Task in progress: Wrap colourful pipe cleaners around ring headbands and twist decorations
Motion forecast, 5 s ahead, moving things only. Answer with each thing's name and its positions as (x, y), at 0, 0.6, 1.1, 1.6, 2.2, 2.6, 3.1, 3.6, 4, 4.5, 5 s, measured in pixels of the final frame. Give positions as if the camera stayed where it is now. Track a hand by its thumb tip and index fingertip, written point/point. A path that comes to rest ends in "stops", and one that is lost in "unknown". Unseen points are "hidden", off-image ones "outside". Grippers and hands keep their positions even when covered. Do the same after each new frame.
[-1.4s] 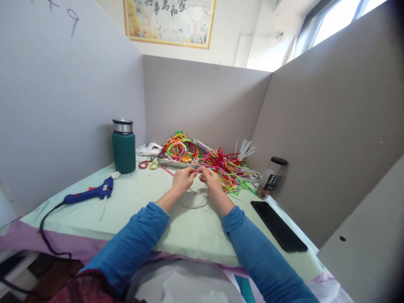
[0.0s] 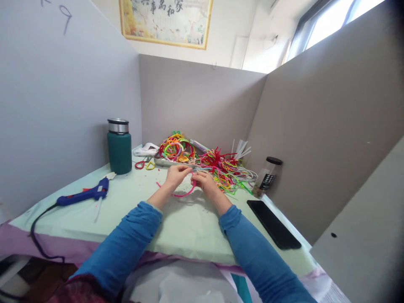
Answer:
white ring headband: (189, 182) (186, 182) (187, 183) (186, 186) (186, 191) (184, 196) (185, 195) (187, 191) (187, 192) (185, 193) (183, 196)
pink pipe cleaner: (182, 195) (183, 196) (184, 196) (182, 193) (181, 187) (182, 185) (183, 185) (179, 182) (182, 183) (183, 181) (179, 178)
left hand: (192, 169)/(191, 171) (189, 168)/(188, 172) (192, 170)/(191, 174) (190, 172)/(191, 175) (192, 175)/(192, 179) (197, 179)/(191, 185) (197, 177)/(193, 180) (192, 174)/(194, 175) (193, 175)/(192, 177) (193, 173)/(191, 177) (192, 173)/(188, 177)
right hand: (192, 177)/(193, 180) (195, 176)/(191, 172) (194, 176)/(191, 173) (192, 175)/(190, 175) (192, 175)/(191, 176) (193, 175)/(194, 178) (195, 174)/(194, 177) (197, 170)/(196, 177) (195, 173)/(195, 178) (194, 175)/(194, 180) (192, 176)/(190, 181)

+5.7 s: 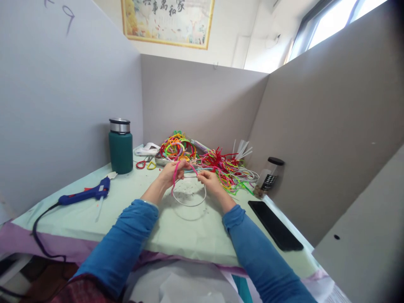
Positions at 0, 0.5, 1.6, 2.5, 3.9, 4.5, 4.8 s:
white ring headband: (189, 191) (190, 189) (181, 195) (184, 197) (185, 198) (188, 191) (186, 186)
pink pipe cleaner: (180, 162) (182, 165) (174, 157) (169, 165) (192, 175) (183, 189) (184, 193)
left hand: (186, 159)/(189, 166) (185, 162)/(190, 166) (166, 154)/(175, 151) (196, 177)/(191, 184) (197, 175)/(193, 180) (194, 171)/(192, 174) (189, 168)/(187, 172)
right hand: (198, 176)/(199, 180) (198, 179)/(199, 182) (192, 181)/(194, 185) (193, 180)/(191, 182) (195, 178)/(192, 178) (193, 177)/(191, 179) (197, 173)/(194, 172)

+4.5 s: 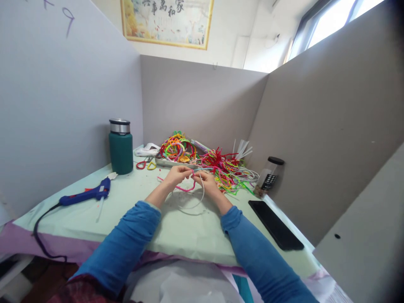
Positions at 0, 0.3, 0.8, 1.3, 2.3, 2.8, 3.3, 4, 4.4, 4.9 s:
pink pipe cleaner: (183, 189) (184, 193) (184, 194) (182, 194) (188, 180) (186, 174) (187, 169) (180, 170) (181, 164) (187, 168)
left hand: (194, 171)/(192, 174) (189, 168)/(188, 172) (188, 168)/(187, 173) (188, 168)/(186, 171) (198, 189)/(195, 192) (197, 195)/(200, 192) (199, 187)/(195, 191) (199, 175)/(196, 179) (197, 176)/(197, 175) (195, 170)/(193, 174)
right hand: (193, 177)/(192, 179) (197, 173)/(195, 173) (191, 179)/(187, 177) (188, 183)/(186, 181) (197, 173)/(194, 176) (202, 170)/(199, 172) (200, 172)/(200, 174) (199, 178)/(199, 179) (195, 181)/(195, 183) (196, 177)/(197, 181)

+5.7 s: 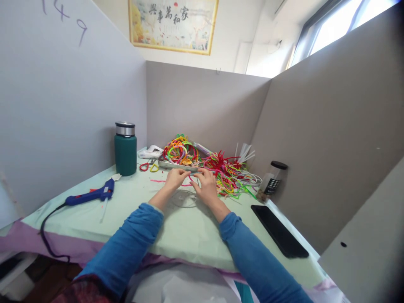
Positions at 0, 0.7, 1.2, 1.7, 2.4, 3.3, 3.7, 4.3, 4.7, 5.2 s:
white ring headband: (184, 185) (187, 190) (187, 201) (188, 202) (190, 196) (188, 193) (188, 194) stops
pink pipe cleaner: (181, 185) (184, 190) (189, 184) (180, 173) (179, 177) (183, 188) stops
left hand: (192, 172)/(189, 177) (191, 175)/(191, 177) (199, 185)/(198, 187) (202, 185)/(196, 191) (200, 180)/(199, 178) (197, 176)/(190, 182) (198, 180)/(190, 186) stops
right hand: (192, 181)/(193, 177) (195, 179)/(194, 184) (198, 178)/(193, 176) (198, 178)/(194, 175) (197, 178)/(197, 186) (197, 179)/(195, 178) stops

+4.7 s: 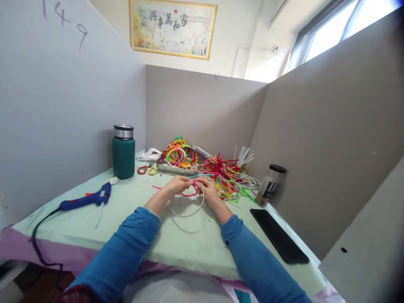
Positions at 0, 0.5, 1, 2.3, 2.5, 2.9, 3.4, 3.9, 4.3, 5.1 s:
pink pipe cleaner: (183, 194) (182, 194) (182, 192) (176, 188) (171, 185) (177, 186) (179, 192) (184, 190) (183, 190) (180, 175)
left hand: (198, 182)/(191, 187) (198, 183)/(191, 187) (197, 182)/(192, 186) (190, 175)/(186, 181) (187, 175)/(185, 180) (189, 177)/(188, 182) (190, 178)/(188, 182) (194, 190)/(193, 193) (198, 194)/(192, 197) (198, 187)/(193, 191)
right hand: (195, 183)/(193, 183) (195, 183)/(195, 184) (196, 182)/(194, 183) (197, 181)/(195, 181) (202, 177)/(199, 178) (187, 190)/(184, 187) (193, 186)/(188, 185) (195, 183)/(191, 184) (196, 182)/(196, 184) (195, 184)/(196, 186)

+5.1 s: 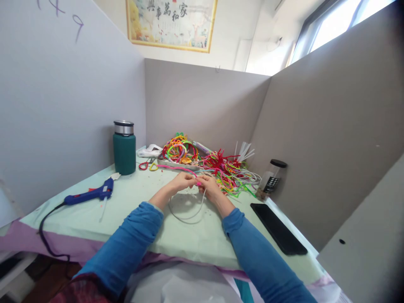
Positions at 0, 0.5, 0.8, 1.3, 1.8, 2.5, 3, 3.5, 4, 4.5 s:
white ring headband: (186, 200) (189, 198) (189, 195) (187, 189) (186, 193) (187, 195) (186, 198) (186, 200) (187, 198) (188, 196)
pink pipe cleaner: (181, 170) (189, 167) (189, 167) (197, 167) (201, 172) (208, 173) (211, 176) (213, 176) (216, 168) (214, 167)
left hand: (199, 182)/(194, 186) (201, 183)/(199, 182) (199, 178)/(197, 180) (196, 172)/(193, 176) (195, 178)/(191, 181) (194, 178)/(190, 182) (196, 184)/(194, 187) (198, 185)/(194, 189) (198, 180)/(195, 184) (198, 179)/(196, 180)

